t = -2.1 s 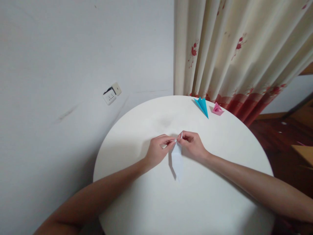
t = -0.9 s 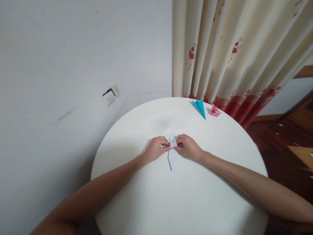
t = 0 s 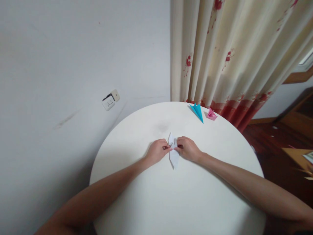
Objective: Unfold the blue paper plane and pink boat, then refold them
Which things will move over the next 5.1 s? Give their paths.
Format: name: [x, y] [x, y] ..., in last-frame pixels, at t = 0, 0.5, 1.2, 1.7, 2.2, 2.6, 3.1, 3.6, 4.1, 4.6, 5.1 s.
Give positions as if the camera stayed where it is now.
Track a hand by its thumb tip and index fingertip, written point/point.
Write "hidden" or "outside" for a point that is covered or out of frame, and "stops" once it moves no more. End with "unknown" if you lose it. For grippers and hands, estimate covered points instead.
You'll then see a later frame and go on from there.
white origami paper: [174, 150] [176, 146] [184, 114] [184, 114] [184, 114] [184, 114] [184, 114] [177, 120] [169, 151] [168, 150] [173, 139]
left hand: [172, 149]/[170, 152] [170, 146]/[170, 146] [167, 141]/[169, 145] [165, 138]/[166, 132] [171, 142]/[172, 133] [171, 142]/[172, 133] [170, 142]/[172, 134] [163, 131]/[164, 127] [167, 136]/[169, 136] [168, 135]/[167, 131] [170, 137]/[166, 129]

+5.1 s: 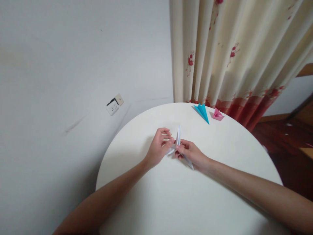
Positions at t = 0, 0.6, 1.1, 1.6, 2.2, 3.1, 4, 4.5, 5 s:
left hand: [174, 141]/[170, 133] [175, 142]/[177, 144] [178, 142]/[179, 141] [176, 140]/[175, 144] [176, 144]/[175, 145] [174, 140]/[174, 132] [173, 138]/[170, 137] [171, 136]/[172, 141] [174, 137]/[174, 141]
right hand: [175, 146]/[172, 146] [178, 143]/[178, 144] [178, 141]/[181, 144] [181, 140]/[183, 143] [181, 140]/[180, 140] [180, 143]/[183, 138] [184, 138]/[184, 141] [182, 140]/[183, 143] [185, 142]/[186, 146]

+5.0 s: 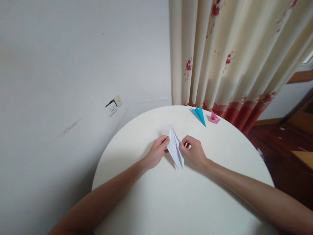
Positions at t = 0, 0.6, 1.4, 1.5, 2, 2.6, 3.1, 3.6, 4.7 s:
white origami paper: [175, 148] [177, 155] [174, 156] [174, 155] [177, 150] [176, 148] [172, 148] [170, 146] [178, 145]
left hand: [171, 139]/[171, 143] [176, 145]/[173, 143] [173, 141]/[171, 146] [172, 141]/[170, 144] [175, 146]/[174, 146] [175, 148]/[173, 146] [171, 142]/[170, 144] stops
right hand: [182, 144]/[183, 148] [178, 144]/[179, 148] [177, 144]/[177, 147] [177, 143]/[178, 146] [180, 139]/[181, 141] [180, 140]/[181, 143] [177, 141]/[180, 141] [175, 143]/[174, 146] [182, 140]/[185, 145]

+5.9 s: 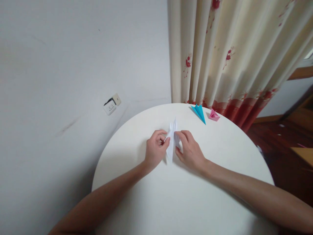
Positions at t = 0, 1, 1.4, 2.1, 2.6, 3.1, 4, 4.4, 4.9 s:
white origami paper: [171, 140] [173, 141] [175, 138] [178, 136] [181, 145] [175, 129] [172, 145] stops
left hand: [170, 138]/[168, 135] [170, 140]/[169, 140] [171, 140]/[171, 142] [165, 135]/[163, 140] [160, 128]/[156, 130] [159, 120]/[161, 122] [171, 178]/[175, 153] [171, 175]/[176, 157] [166, 191]/[176, 175]
right hand: [178, 147]/[173, 135] [180, 140]/[179, 140] [179, 140]/[180, 136] [193, 128]/[192, 130] [193, 123]/[197, 127] [190, 118]/[189, 120] [178, 156]/[173, 155] [169, 143]/[168, 133] [172, 134]/[173, 125]

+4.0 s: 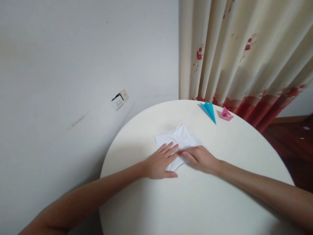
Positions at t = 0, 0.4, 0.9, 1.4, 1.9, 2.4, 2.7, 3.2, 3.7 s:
white origami paper: [178, 144] [175, 143] [177, 147] [171, 144] [172, 144] [174, 146] [174, 145] [171, 146] [175, 142]
left hand: [176, 178]/[180, 152] [175, 175]/[182, 157] [170, 192]/[181, 176] [179, 144]/[181, 134] [172, 130]/[174, 123] [174, 132]/[178, 126] [177, 134]/[180, 127] [174, 135]/[178, 128] [173, 144]/[176, 133]
right hand: [184, 156]/[178, 154] [174, 141]/[174, 131] [178, 132]/[179, 123] [180, 139]/[178, 129] [174, 165]/[169, 151] [172, 175]/[169, 155] [171, 179]/[169, 160] [176, 141]/[179, 130] [179, 139]/[183, 127]

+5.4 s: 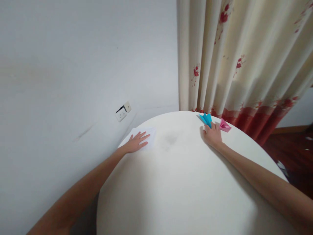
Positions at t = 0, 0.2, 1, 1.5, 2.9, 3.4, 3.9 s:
blue paper plane: [207, 120] [206, 121] [183, 135] [177, 135] [185, 132] stops
left hand: [148, 142]/[150, 135] [163, 142]/[165, 135] [177, 150]/[181, 147] [180, 144]/[175, 142] [176, 141]/[174, 151] [175, 143]/[177, 152] [173, 141]/[174, 150]
right hand: [205, 130]/[205, 126] [203, 132]/[203, 130] [194, 142]/[193, 144] [184, 142]/[185, 146] [187, 140]/[187, 140] [188, 139]/[190, 142] [189, 138]/[190, 138]

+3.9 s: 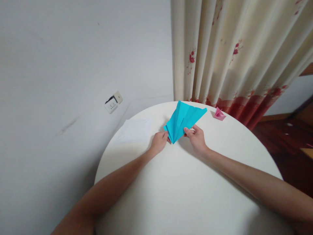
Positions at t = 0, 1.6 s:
right hand: [185, 127]/[185, 127] [183, 133]/[180, 133]

